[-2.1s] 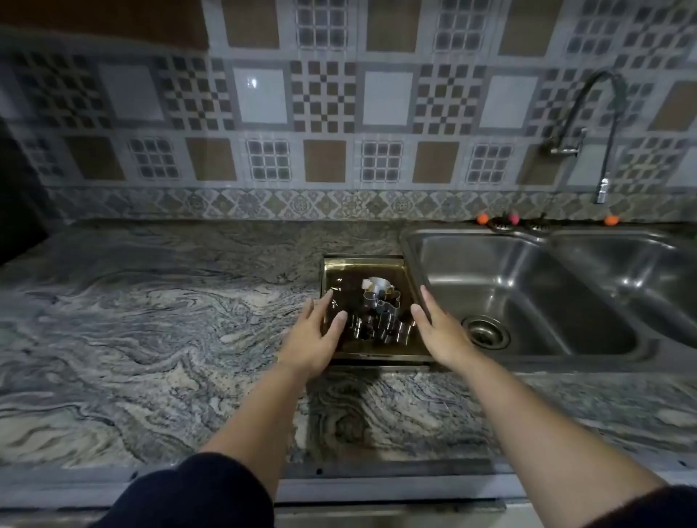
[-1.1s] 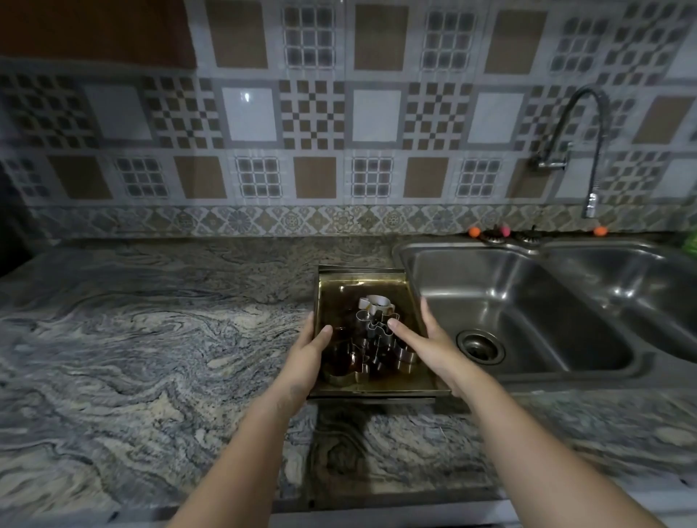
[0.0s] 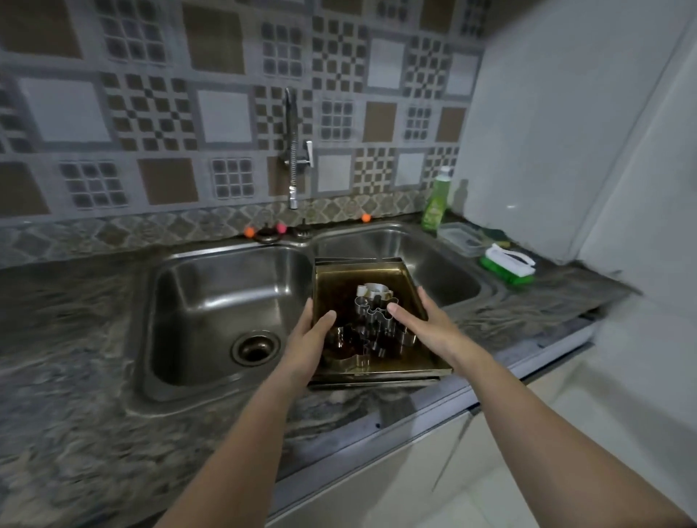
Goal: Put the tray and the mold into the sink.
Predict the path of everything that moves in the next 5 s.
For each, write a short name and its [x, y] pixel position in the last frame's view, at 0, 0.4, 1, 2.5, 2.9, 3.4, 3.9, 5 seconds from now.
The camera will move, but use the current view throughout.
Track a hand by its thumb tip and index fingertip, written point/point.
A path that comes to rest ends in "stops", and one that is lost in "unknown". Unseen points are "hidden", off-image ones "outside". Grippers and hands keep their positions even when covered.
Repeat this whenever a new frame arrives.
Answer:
burnt metal baking tray: [370, 318] [410, 277] [406, 273] [403, 291] stops
stack of metal baking trays: [376, 382] [414, 321] [419, 302] hidden hidden hidden hidden hidden
bunch of metal cookie molds: [372, 321] [422, 264] [428, 248] [422, 263] [419, 270] [416, 265] [391, 268] [396, 270]
left hand: [334, 309]/[320, 291] [381, 266]/[381, 255] [387, 264]/[380, 261] [416, 313]/[391, 293] [412, 312]/[395, 303] [411, 306]/[396, 297] [374, 311]/[356, 302] [395, 302]/[376, 298]
right hand: [388, 299]/[417, 281] [425, 260]/[444, 251] [420, 259]/[424, 254] [407, 299]/[399, 277] [405, 301]/[399, 283] [399, 294]/[396, 287] [365, 296]/[363, 295] [413, 285]/[411, 277]

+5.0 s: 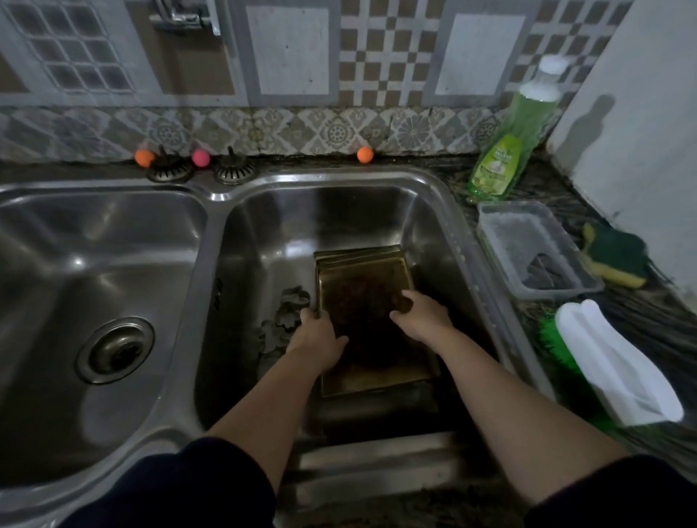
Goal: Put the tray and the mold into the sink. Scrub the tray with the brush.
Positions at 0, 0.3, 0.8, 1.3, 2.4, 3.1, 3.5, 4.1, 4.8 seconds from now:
burnt metal baking tray: [367, 321] [367, 314] [364, 313] [385, 271] [400, 245] [402, 244] [389, 245] [365, 208] [331, 215]
white scrub brush with green bristles: [610, 363] [610, 363] [610, 363] [610, 363] [560, 229] [481, 204] [365, 159] [340, 161] [394, 242]
left hand: [345, 335]/[326, 311] [340, 330]/[329, 325] [337, 320]/[320, 305] [324, 271]/[324, 239] [347, 247]/[335, 207] [348, 247]/[333, 208] [336, 247]/[331, 199] [305, 217]/[295, 168] [278, 223]/[257, 176]
right hand: [391, 309]/[403, 287] [391, 297]/[396, 263] [390, 296]/[401, 266] [418, 264]/[431, 226] [541, 221]/[570, 172] [470, 196]/[490, 146] [354, 162]/[372, 101] [331, 169]/[350, 97] [379, 240]/[406, 189]

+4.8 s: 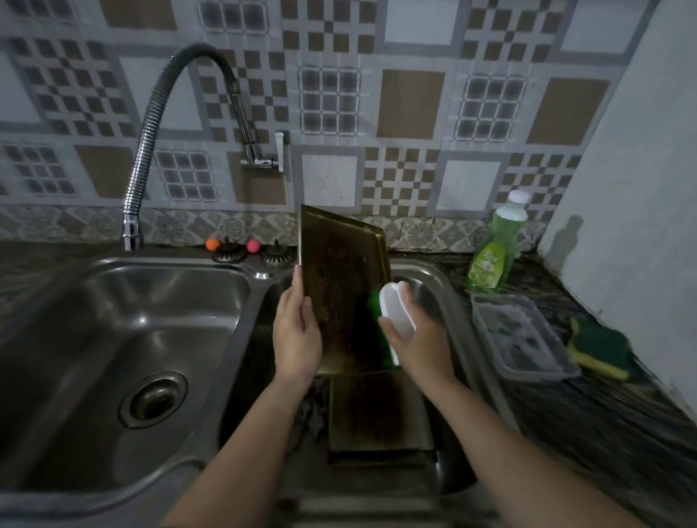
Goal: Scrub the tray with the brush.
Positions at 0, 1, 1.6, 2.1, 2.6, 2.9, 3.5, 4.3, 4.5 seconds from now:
burnt metal baking tray: [344, 294] [368, 299] [375, 314] [383, 318] [390, 327] [388, 282] [370, 305] [312, 268] [323, 298]
white scrub brush with green bristles: [393, 319] [383, 230] [395, 240] [393, 240] [403, 251] [429, 216] [461, 270] [310, 306] [329, 230]
left hand: [305, 298]/[295, 264] [353, 316]/[359, 276] [349, 339]/[367, 300] [355, 341]/[368, 297] [368, 338]/[377, 296] [357, 295]/[354, 277] [324, 290]/[324, 275] [271, 265]/[258, 238] [284, 277]/[272, 245]
right hand: [382, 316]/[405, 279] [350, 227]/[416, 192] [368, 234]/[431, 206] [354, 239]/[423, 207] [371, 262]/[435, 222] [395, 221]/[456, 183] [441, 261]/[477, 227] [301, 322]/[321, 260] [321, 222]/[350, 181]

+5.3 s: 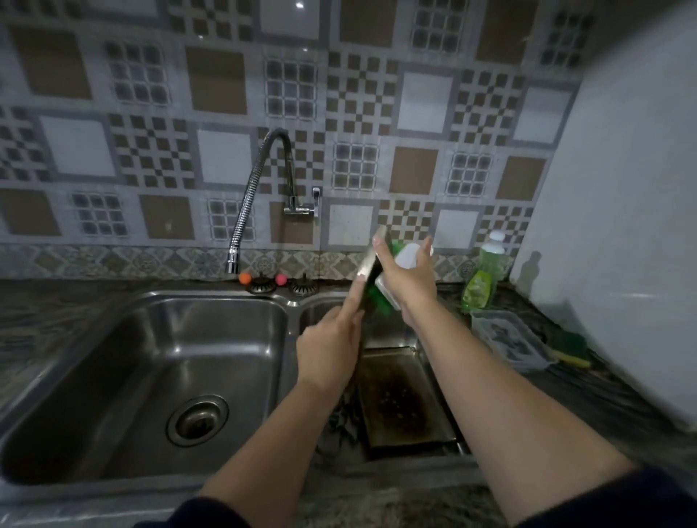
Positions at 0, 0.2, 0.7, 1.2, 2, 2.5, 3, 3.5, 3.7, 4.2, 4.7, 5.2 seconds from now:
burnt metal baking tray: [368, 278] [386, 294] [275, 354] [204, 378] [214, 412] stops
burnt metal baking tray: [401, 397] [401, 397] [401, 397] [401, 397] [401, 397] [401, 397] [401, 397] [397, 393] [396, 393] [398, 385] [410, 345] [423, 336]
white scrub brush with green bristles: [399, 270] [414, 289] [345, 313] [283, 323] [302, 335] [367, 343] [418, 381] [414, 385] [409, 384] [411, 372] [433, 346] [484, 316]
left hand: [360, 323]/[361, 275] [359, 359]/[378, 300] [236, 344]/[219, 320] [165, 368]/[157, 347] [196, 415]/[172, 386] [278, 327]/[269, 312] [363, 394]/[351, 382] [378, 405]/[361, 402] [381, 407]/[365, 400] [378, 393]/[370, 395] [374, 340]/[365, 324] [388, 332]/[376, 311]
right hand: [379, 241]/[429, 237] [383, 263]/[432, 249] [326, 290]/[350, 265] [261, 321]/[295, 287] [293, 337]/[313, 300] [358, 343]/[374, 306] [410, 393]/[428, 373] [405, 396]/[420, 376] [401, 393]/[416, 373] [403, 368]/[415, 337] [431, 335]/[446, 315] [476, 311]/[491, 281]

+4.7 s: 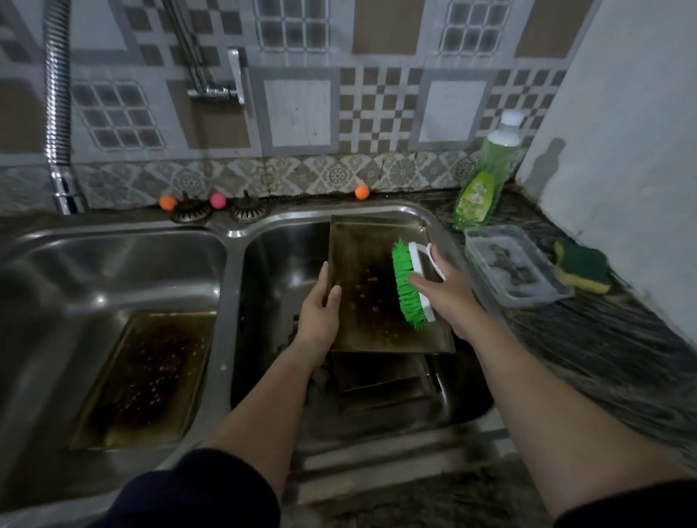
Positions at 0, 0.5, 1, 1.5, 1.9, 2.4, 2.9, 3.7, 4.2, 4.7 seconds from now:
burnt metal baking tray: [383, 286] [400, 277] [394, 281] [399, 276] [359, 266] [350, 265] [337, 279] [346, 265] [380, 221] [387, 217]
white scrub brush with green bristles: [414, 283] [484, 242] [507, 250] [396, 227] [345, 252] [346, 226] [372, 223] [419, 248] [422, 155] [427, 135]
left hand: [336, 284]/[325, 261] [352, 274]/[337, 245] [344, 282]/[335, 250] [354, 273]/[341, 242] [325, 274]/[314, 239] [310, 269]/[297, 232] [298, 281]/[282, 244] [322, 287]/[300, 240] [375, 299]/[373, 235] [371, 264]/[347, 210]
right hand: [412, 271]/[433, 241] [474, 237]/[499, 191] [496, 245]/[511, 207] [387, 228]/[400, 183] [337, 255]/[348, 206] [336, 225]/[352, 179] [359, 226]/[374, 179] [401, 216]/[438, 187] [386, 132]/[427, 105] [375, 163]/[405, 105]

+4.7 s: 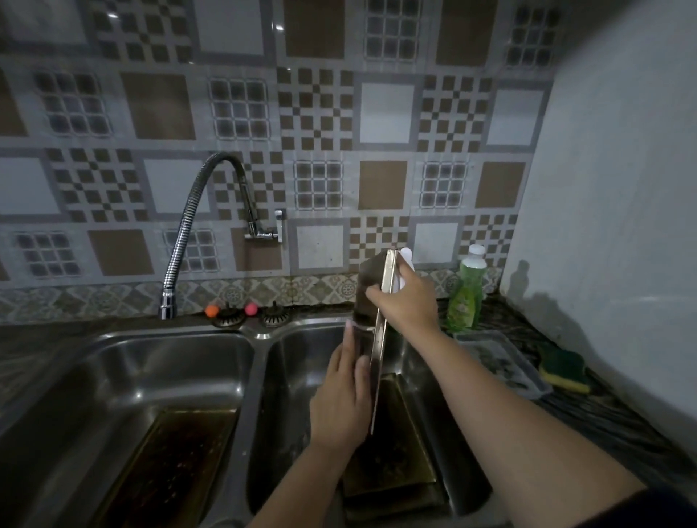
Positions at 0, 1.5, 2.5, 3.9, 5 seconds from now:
burnt metal baking tray: [378, 321] [353, 322] [338, 366] [156, 406] [156, 470]
white scrub brush with green bristles: [404, 267] [350, 341] [388, 379] [249, 323] [260, 366]
left hand: [366, 355]/[350, 316] [322, 330]/[304, 300] [303, 361]/[279, 324] [132, 397]/[128, 370] [135, 475]/[110, 455]
right hand: [369, 285]/[389, 248] [338, 350]/[353, 293] [379, 373]/[392, 322] [224, 313]/[264, 284] [240, 368]/[270, 322]

